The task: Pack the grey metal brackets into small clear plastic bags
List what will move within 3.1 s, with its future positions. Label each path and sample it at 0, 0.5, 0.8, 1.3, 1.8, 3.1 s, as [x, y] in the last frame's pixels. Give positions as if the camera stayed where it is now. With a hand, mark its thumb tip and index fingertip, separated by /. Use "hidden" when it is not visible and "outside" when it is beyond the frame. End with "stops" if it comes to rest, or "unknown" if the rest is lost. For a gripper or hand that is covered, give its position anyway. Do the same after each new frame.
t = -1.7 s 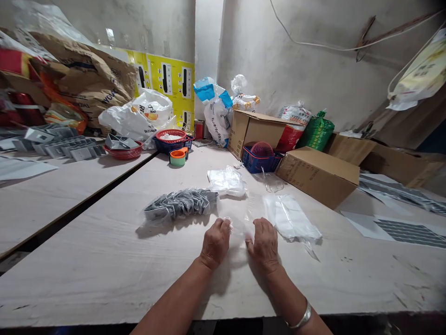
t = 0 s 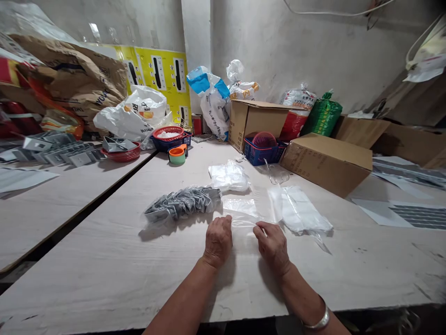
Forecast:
left hand: [229, 224]/[233, 221] [232, 227]/[237, 226] [229, 225]/[232, 224] [227, 225]/[230, 223] [234, 230]/[240, 223] [229, 229]/[234, 230]
right hand: [260, 231]/[253, 231] [253, 233]/[247, 225] [251, 232]/[252, 232] [253, 235]/[246, 227] [254, 229]/[251, 216] [257, 235]/[250, 226]

